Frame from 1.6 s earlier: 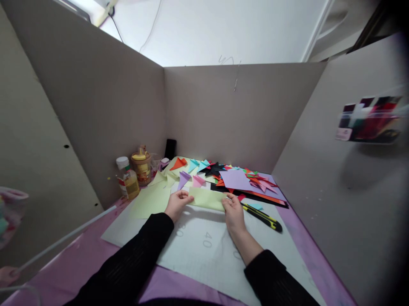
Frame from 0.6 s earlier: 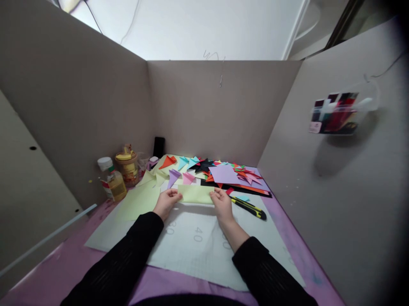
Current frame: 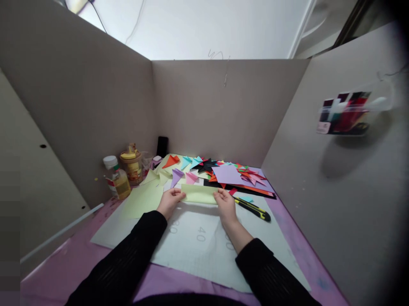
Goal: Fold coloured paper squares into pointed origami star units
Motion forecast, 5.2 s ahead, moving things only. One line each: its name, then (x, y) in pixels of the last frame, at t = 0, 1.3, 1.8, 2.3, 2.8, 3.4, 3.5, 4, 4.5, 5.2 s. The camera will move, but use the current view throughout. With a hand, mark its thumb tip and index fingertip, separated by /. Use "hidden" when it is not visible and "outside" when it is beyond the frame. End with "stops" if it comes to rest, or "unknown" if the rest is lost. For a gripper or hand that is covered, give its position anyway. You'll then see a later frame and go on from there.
pale yellow-green paper square: (199, 195) (194, 199) (191, 204) (193, 205) (193, 205) (194, 206) (195, 207) (192, 205) stops
left hand: (186, 194)/(182, 193) (181, 196)/(178, 199) (175, 202)/(176, 202) (187, 205)/(190, 203) (186, 207)/(188, 206) (183, 214)/(191, 203) (182, 216)/(192, 203) (187, 212)/(191, 201) (182, 213)/(190, 203) (175, 207)/(183, 192)
right hand: (215, 192)/(214, 192) (210, 199)/(212, 192) (208, 204)/(205, 195) (198, 207)/(194, 208) (185, 215)/(184, 219) (200, 219)/(195, 218) (209, 221)/(204, 219) (195, 218)/(191, 214) (207, 224)/(204, 216) (204, 212)/(205, 194)

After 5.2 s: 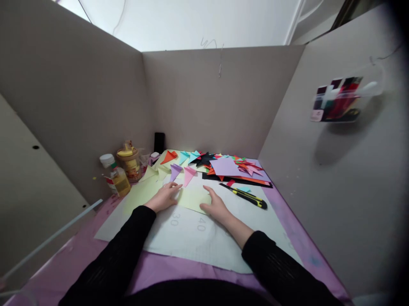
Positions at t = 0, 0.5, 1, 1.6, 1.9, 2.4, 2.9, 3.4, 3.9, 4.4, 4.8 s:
pale yellow-green paper square: (194, 196) (193, 191) (190, 198) (191, 190) (194, 195) (189, 193) stops
left hand: (175, 201)/(182, 186) (185, 183)/(176, 174) (181, 184)/(175, 175) (186, 200)/(194, 197) (179, 208)/(191, 208) (184, 210)/(193, 213) (186, 209)/(193, 205) (188, 212)/(194, 211) (185, 215)/(191, 216) (191, 215)/(193, 213) (191, 214)/(194, 211)
right hand: (203, 204)/(203, 187) (197, 205)/(188, 201) (203, 202)/(199, 204) (193, 213)/(185, 205) (202, 210)/(199, 209) (199, 195)/(201, 197) (194, 194)/(197, 196) (195, 193)/(197, 196) (194, 193)/(197, 195) (194, 190)/(197, 189) (195, 212)/(191, 209)

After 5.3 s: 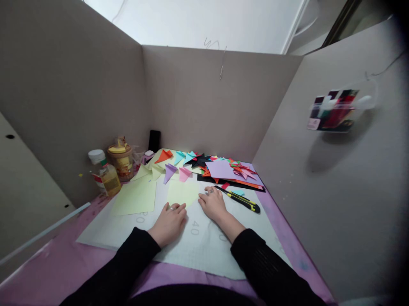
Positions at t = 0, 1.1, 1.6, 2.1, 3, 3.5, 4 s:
left hand: (185, 219)/(186, 218) (175, 209)/(175, 213) (180, 201)/(178, 204) (181, 199)/(178, 202) (181, 199)/(178, 201) (177, 199)/(172, 196) (181, 216)/(186, 205)
right hand: (201, 199)/(199, 196) (194, 216)/(185, 216) (197, 216)/(186, 215) (195, 216)/(184, 215) (193, 218)/(183, 219) (192, 226)/(185, 223) (190, 226)/(186, 222)

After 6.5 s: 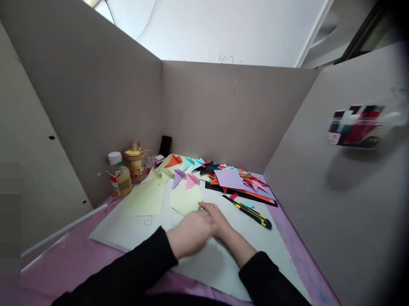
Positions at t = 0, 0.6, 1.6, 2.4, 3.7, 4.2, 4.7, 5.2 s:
pale yellow-green paper square: (187, 200) (199, 189) (194, 202) (196, 207) (192, 206) (191, 208) (186, 207) (186, 206)
left hand: (208, 232)/(213, 232) (193, 209)/(190, 205) (188, 204)/(183, 190) (188, 222)/(187, 226) (189, 234)/(192, 231) (189, 242)/(196, 232) (194, 240)/(197, 235) (194, 236)/(196, 236)
right hand: (205, 216)/(199, 204) (210, 201)/(209, 193) (199, 215)/(191, 211) (204, 220)/(202, 221) (203, 219)/(200, 221) (205, 210)/(204, 213) (198, 203)/(198, 205) (192, 205)/(193, 205)

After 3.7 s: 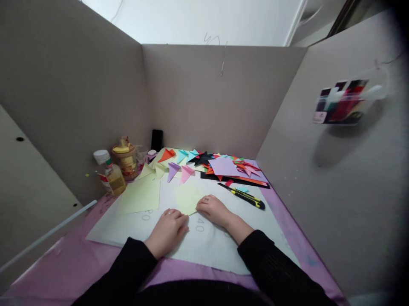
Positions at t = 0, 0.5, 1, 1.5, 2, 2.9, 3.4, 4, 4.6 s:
left hand: (186, 224)/(190, 221) (187, 231)/(193, 222) (192, 230)/(195, 225) (192, 225)/(194, 225) (191, 227)/(196, 221) (193, 234)/(196, 232) (193, 226)/(195, 227) (195, 217)/(192, 212) (197, 218)/(188, 207)
right hand: (200, 209)/(197, 211) (201, 201)/(200, 203) (194, 194)/(194, 196) (188, 196)/(189, 197) (187, 196)/(188, 197) (186, 196)/(188, 197) (186, 195)/(188, 194) (186, 196)/(188, 194) (201, 209)/(190, 207)

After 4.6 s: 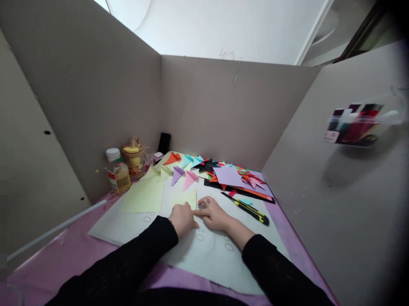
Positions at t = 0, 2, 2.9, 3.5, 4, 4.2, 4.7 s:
pale yellow-green paper square: (185, 201) (193, 204) stops
left hand: (198, 225)/(189, 212) (183, 225)/(191, 223) (184, 229)/(193, 228) (188, 232)/(193, 228) (188, 230)/(193, 228) (188, 231)/(193, 229) (184, 231)/(191, 227)
right hand: (203, 216)/(192, 213) (196, 216)/(196, 218) (193, 215)/(193, 217) stops

